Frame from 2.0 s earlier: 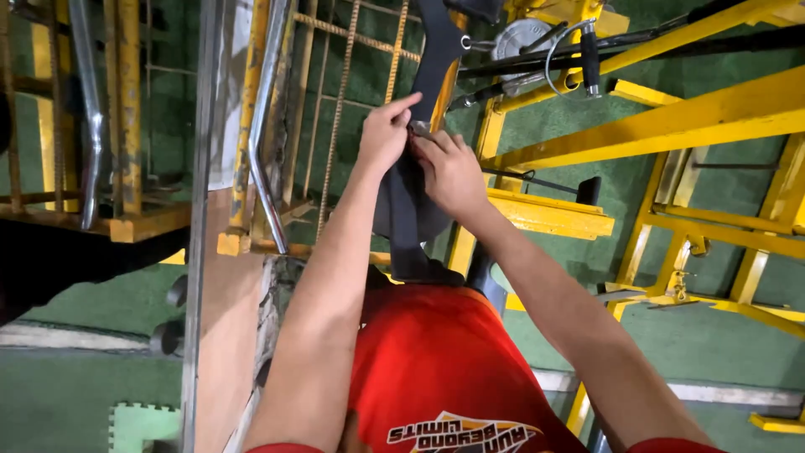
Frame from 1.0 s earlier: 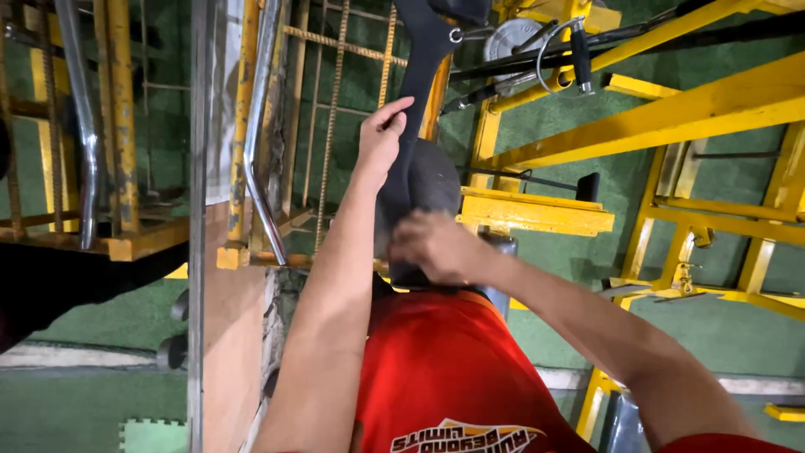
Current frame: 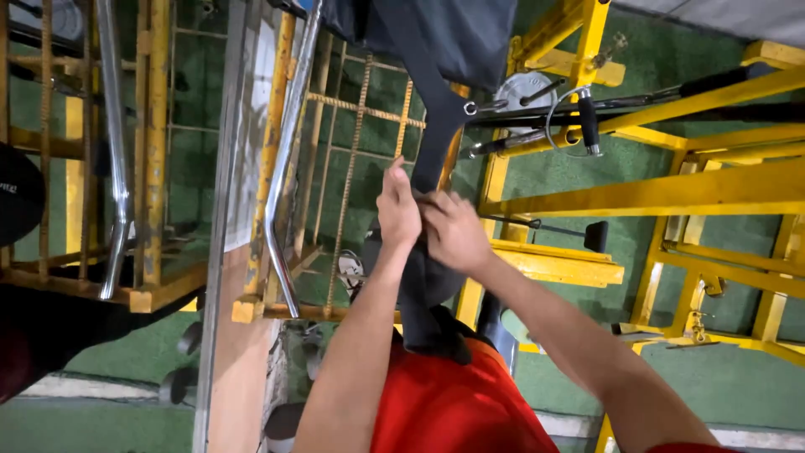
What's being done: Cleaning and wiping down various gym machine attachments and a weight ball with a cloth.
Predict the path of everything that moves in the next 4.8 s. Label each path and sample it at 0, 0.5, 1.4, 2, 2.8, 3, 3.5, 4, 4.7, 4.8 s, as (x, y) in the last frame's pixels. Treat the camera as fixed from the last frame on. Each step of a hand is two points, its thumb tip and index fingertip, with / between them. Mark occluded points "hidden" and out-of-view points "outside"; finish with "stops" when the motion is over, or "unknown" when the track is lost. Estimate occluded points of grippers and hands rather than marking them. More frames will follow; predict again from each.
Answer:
black wide-grip pulldown bar: (445, 109) (448, 98) (449, 109) (452, 92) (412, 114) (411, 118) (389, 122) (379, 127) stops
red and grey cloth: (425, 209) (432, 125) (438, 194) (451, 180) (461, 195) (463, 199) (427, 207) (432, 272) (432, 319) (430, 277)
left hand: (398, 169)/(400, 157) (408, 171)/(403, 155) (431, 227)/(401, 172) (471, 236)/(458, 196) (449, 231)/(441, 216) (455, 235)/(444, 219) (412, 207)/(421, 194) (378, 203)/(419, 201) (369, 205)/(416, 193) (376, 202)/(420, 191)
right hand: (430, 226)/(418, 210) (438, 138)/(431, 123) (418, 184)/(427, 176) (447, 180)/(457, 171) (424, 191)/(435, 184) (418, 191)/(432, 191) (433, 232)/(439, 207) (458, 286)/(448, 271) (449, 332)/(440, 315) (446, 291)/(437, 275)

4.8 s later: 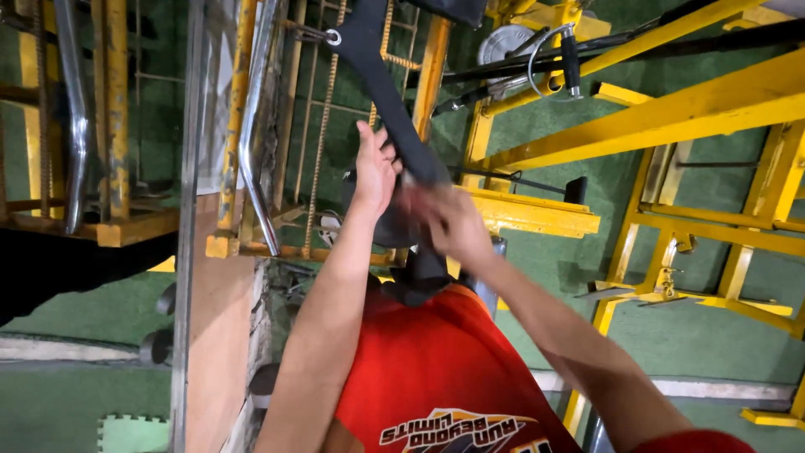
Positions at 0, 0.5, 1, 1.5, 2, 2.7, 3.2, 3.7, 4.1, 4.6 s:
black wide-grip pulldown bar: (360, 40) (355, 39) (351, 36) (354, 37) (350, 32) (352, 38) (361, 43) (351, 29) (334, 46) (323, 80)
red and grey cloth: (413, 201) (419, 197) (414, 184) (404, 137) (409, 193) (353, 67) (367, 64) (377, 32) (354, 81) (341, 112)
left hand: (357, 127)/(403, 121) (359, 128)/(397, 120) (353, 126)/(392, 120) (355, 130)/(393, 125) (359, 130)/(391, 120) (360, 134)/(393, 132) (370, 146)/(391, 156) (383, 117)/(392, 117) (342, 107)/(353, 112) (327, 137)/(359, 165)
right hand: (429, 216)/(420, 198) (421, 199)/(429, 189) (424, 194)/(423, 180) (415, 135)/(415, 123) (419, 204)/(414, 184) (366, 93)/(356, 60) (380, 74)/(372, 49) (375, 21)/(372, 19) (349, 86)/(351, 71) (332, 120)/(334, 96)

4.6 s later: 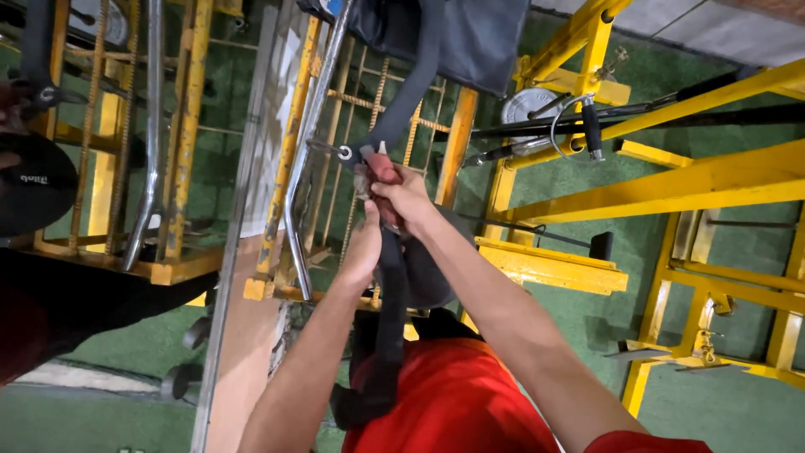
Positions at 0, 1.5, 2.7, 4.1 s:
black wide-grip pulldown bar: (367, 154) (351, 162) (379, 213) (407, 203)
red and grey cloth: (381, 180) (420, 235) (477, 199) (437, 186)
left hand: (368, 202)/(394, 225) (349, 169)/(364, 196) (368, 228)/(376, 250) (402, 216)/(397, 233)
right hand: (374, 187)/(376, 166) (426, 247)/(430, 221) (474, 211)/(482, 197) (434, 202)/(440, 181)

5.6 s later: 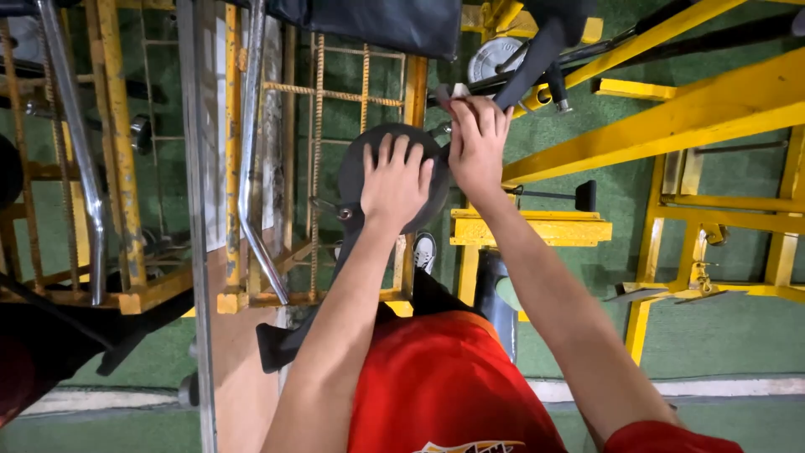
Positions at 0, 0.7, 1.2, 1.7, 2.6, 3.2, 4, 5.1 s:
black wide-grip pulldown bar: (375, 208) (375, 202) (374, 201) (374, 201) (376, 203) (376, 205) (378, 203) (373, 229)
red and grey cloth: (455, 101) (490, 76) (447, 152) (469, 132) (445, 160) (473, 151) (567, 14) (518, 131)
left hand: (427, 163)/(417, 144) (427, 160)/(419, 157) (423, 160)/(417, 154) (422, 157)/(418, 154) (421, 164)/(418, 154) (426, 165)/(420, 158) (426, 165)/(420, 161) (396, 252)/(354, 238)
right hand: (457, 122)/(456, 102) (503, 105)/(494, 79) (462, 177)/(452, 153) (471, 151)/(471, 125) (461, 187)/(450, 160) (489, 163)/(487, 139) (548, 14)/(580, 6) (515, 108)/(536, 86)

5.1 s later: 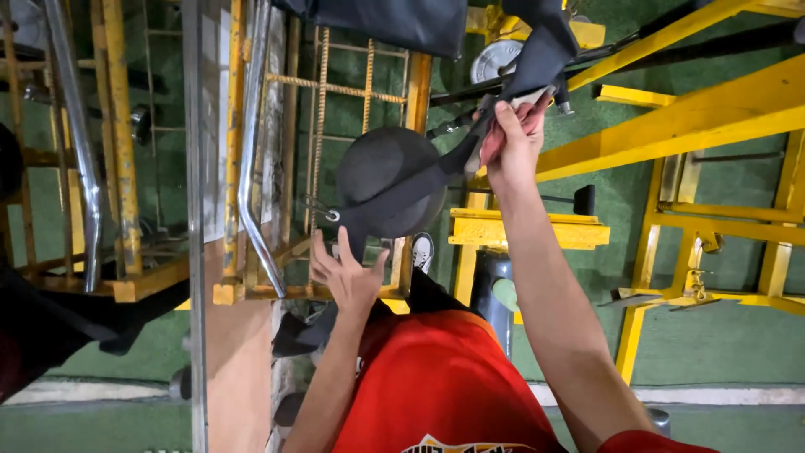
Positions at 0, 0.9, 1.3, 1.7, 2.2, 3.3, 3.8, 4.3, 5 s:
black wide-grip pulldown bar: (361, 220) (365, 229) (369, 252) (382, 262) (386, 238) (393, 235) (391, 230) (387, 222) (388, 219)
red and grey cloth: (506, 128) (532, 157) (496, 123) (486, 109) (494, 93) (496, 76) (446, 36) (384, 156) (384, 143)
left hand: (383, 245)/(341, 229) (339, 296)/(337, 224) (321, 318)/(343, 258) (359, 286)/(356, 282) (373, 243)/(351, 247) (424, 198)/(396, 156) (425, 202)/(398, 154) (418, 204)/(387, 156) (416, 201)/(391, 155)
right hand: (503, 106)/(524, 85) (552, 125)/(532, 101) (504, 92)/(514, 76) (481, 80)/(512, 75) (481, 75)/(522, 63) (482, 66)/(525, 43) (440, 58)/(464, 5) (403, 181)/(389, 155) (396, 164)/(382, 138)

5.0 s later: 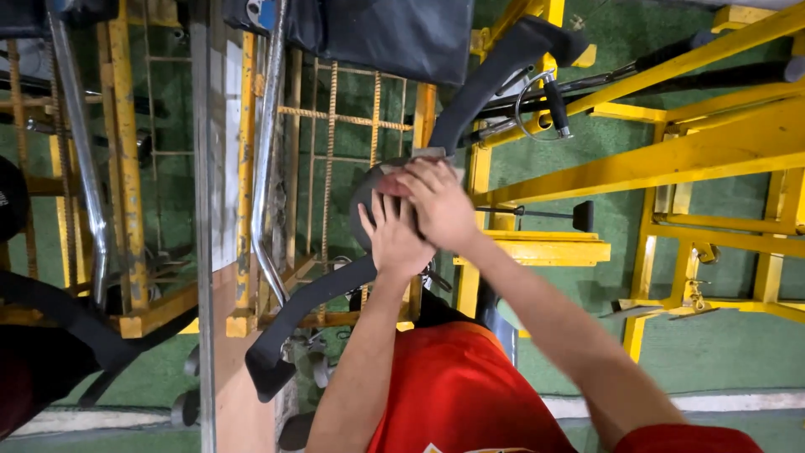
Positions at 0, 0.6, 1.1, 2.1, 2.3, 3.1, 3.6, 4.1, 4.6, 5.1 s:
black wide-grip pulldown bar: (405, 249) (405, 252) (404, 250) (402, 245) (402, 241) (354, 176) (275, 52) (265, 17) (291, 31) (296, 62)
red and grey cloth: (402, 180) (443, 104) (465, 79) (429, 155) (429, 149) (409, 89) (324, 121) (314, 132) (313, 149) (318, 165)
left hand: (432, 231)/(406, 187) (435, 225)/(406, 179) (435, 222)/(406, 178) (394, 267)/(358, 224) (381, 281)/(347, 242) (343, 235)/(341, 231) (323, 162)/(319, 144) (307, 104)/(310, 94) (311, 98)/(333, 103) (317, 116)/(340, 121)
right hand: (414, 199)/(401, 175) (455, 133)/(457, 99) (477, 117)/(474, 77) (415, 165)/(434, 151) (416, 161)/(434, 146) (391, 93)/(401, 79) (306, 138)/(324, 103) (301, 146)/(311, 114) (302, 165)/(329, 124) (312, 183)/(345, 139)

